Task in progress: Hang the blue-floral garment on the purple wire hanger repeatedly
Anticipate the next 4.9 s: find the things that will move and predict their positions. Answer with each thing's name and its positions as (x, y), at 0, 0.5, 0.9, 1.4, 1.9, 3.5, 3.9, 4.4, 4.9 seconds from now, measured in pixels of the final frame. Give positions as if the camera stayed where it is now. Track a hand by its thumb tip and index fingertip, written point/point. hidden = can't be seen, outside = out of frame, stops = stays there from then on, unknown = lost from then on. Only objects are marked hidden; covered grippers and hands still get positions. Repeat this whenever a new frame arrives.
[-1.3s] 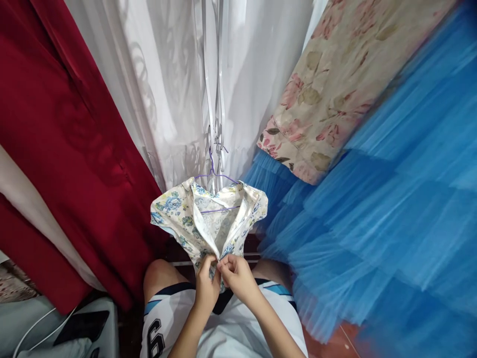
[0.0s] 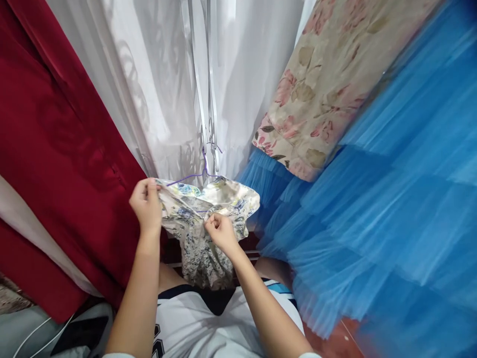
white blue-floral garment: (205, 227) (231, 239) (224, 261) (250, 235) (214, 239) (190, 286) (188, 274) (205, 252) (218, 236)
purple wire hanger: (204, 179) (204, 179) (204, 179) (204, 179) (204, 179) (183, 238) (205, 232) (212, 208) (217, 190)
left hand: (153, 182)/(157, 183) (195, 231)/(196, 230) (230, 228)/(234, 228) (225, 250)/(224, 258) (169, 230)/(163, 234) (204, 192)/(212, 203) (241, 191)/(247, 203) unknown
right hand: (206, 224)/(209, 227) (231, 231)/(233, 239) (228, 249)/(223, 257) (266, 188)/(268, 191) (234, 188)/(233, 195) (232, 220)/(227, 211) (264, 244)/(262, 253) unknown

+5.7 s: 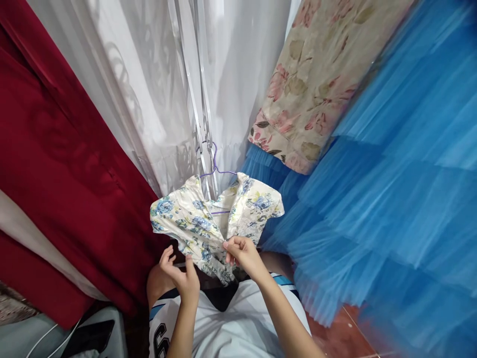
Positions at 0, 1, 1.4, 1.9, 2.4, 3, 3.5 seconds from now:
white blue-floral garment: (215, 225) (224, 224) (222, 223) (236, 220) (244, 212) (251, 218) (254, 260)
left hand: (194, 254)/(182, 248) (225, 225)/(226, 216) (204, 180)/(206, 182) (181, 222)/(181, 226) (221, 231)/(223, 235) (252, 208)/(258, 198) unknown
right hand: (223, 243)/(227, 253) (226, 188)/(225, 195) (223, 200)/(226, 207) (234, 222)/(234, 229) (255, 221)/(256, 223) (252, 213)/(250, 217) (253, 236)/(255, 240)

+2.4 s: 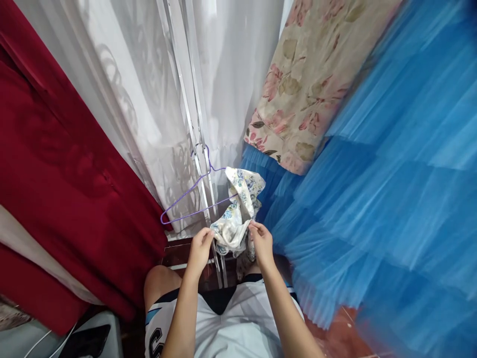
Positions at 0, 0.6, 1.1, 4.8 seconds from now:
white blue-floral garment: (238, 214) (245, 219) (247, 263) hidden
left hand: (215, 233)/(217, 237) (246, 209)/(252, 199) unknown
right hand: (250, 223)/(251, 224) (246, 215)/(245, 218) (246, 239)/(248, 243) (261, 291)/(252, 285)

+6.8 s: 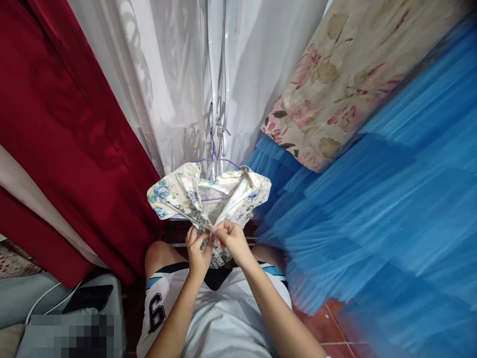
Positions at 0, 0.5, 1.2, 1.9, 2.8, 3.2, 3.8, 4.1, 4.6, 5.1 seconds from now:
white blue-floral garment: (210, 207) (206, 210) (203, 211) (208, 209) (222, 252) (253, 251) (214, 224) (217, 218) (214, 212) (213, 213)
purple wire hanger: (215, 178) (215, 178) (215, 178) (215, 178) (215, 178) (215, 178) (215, 178) (215, 178) (203, 167) (206, 165)
left hand: (211, 239)/(212, 238) (205, 236)/(203, 239) (176, 195)/(154, 179) (165, 163)/(170, 165) (231, 228)/(230, 235) (230, 253)/(226, 259) (178, 209)/(180, 208) (166, 205)/(168, 202) (158, 184)/(160, 165) (154, 174)/(161, 172)
right hand: (213, 227)/(217, 235) (214, 170)/(213, 178) (208, 187)/(210, 194) (208, 198)/(211, 203) (229, 247)/(229, 257) (280, 206)/(272, 207) (233, 174)/(228, 177) (239, 174)/(233, 170) (236, 175)/(228, 177) (248, 167)/(234, 172)

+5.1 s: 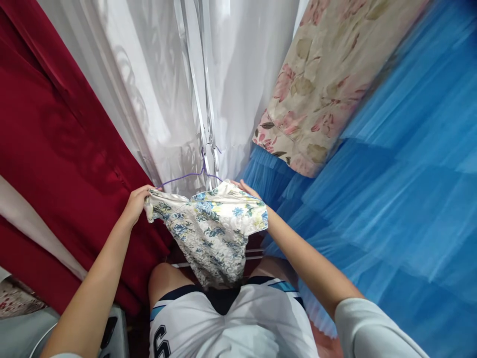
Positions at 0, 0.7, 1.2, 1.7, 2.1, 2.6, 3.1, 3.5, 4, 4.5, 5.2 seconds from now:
white blue-floral garment: (212, 229) (217, 228) (155, 289) (221, 217) (223, 232) (215, 229) (216, 228) (228, 222) (225, 222) (227, 229) (242, 223)
purple wire hanger: (199, 183) (188, 181) (169, 217) (203, 200) (220, 192) stops
left hand: (152, 196)/(159, 193) (178, 183)/(178, 183) (203, 180)/(216, 196) unknown
right hand: (241, 180)/(229, 185) (247, 175)/(241, 186) (235, 222)/(230, 215) (282, 193)/(276, 197) (279, 195)/(278, 197) (220, 239)/(222, 246) (220, 249)/(224, 257) (224, 235)/(228, 245) (228, 186)/(230, 196) (228, 197)/(233, 204) (260, 224)/(260, 232)

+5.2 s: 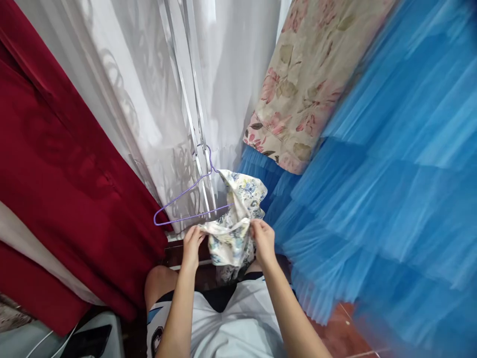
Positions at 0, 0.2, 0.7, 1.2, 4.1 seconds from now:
white blue-floral garment: (235, 221) (247, 225) (232, 265) (215, 240) hidden
left hand: (201, 226)/(202, 228) (230, 226)/(233, 227) (223, 248)/(227, 237) (165, 222)/(170, 218) unknown
right hand: (252, 221)/(252, 229) (266, 223)/(265, 230) (226, 243)/(223, 247) (242, 214)/(239, 200) (237, 289)/(229, 293)

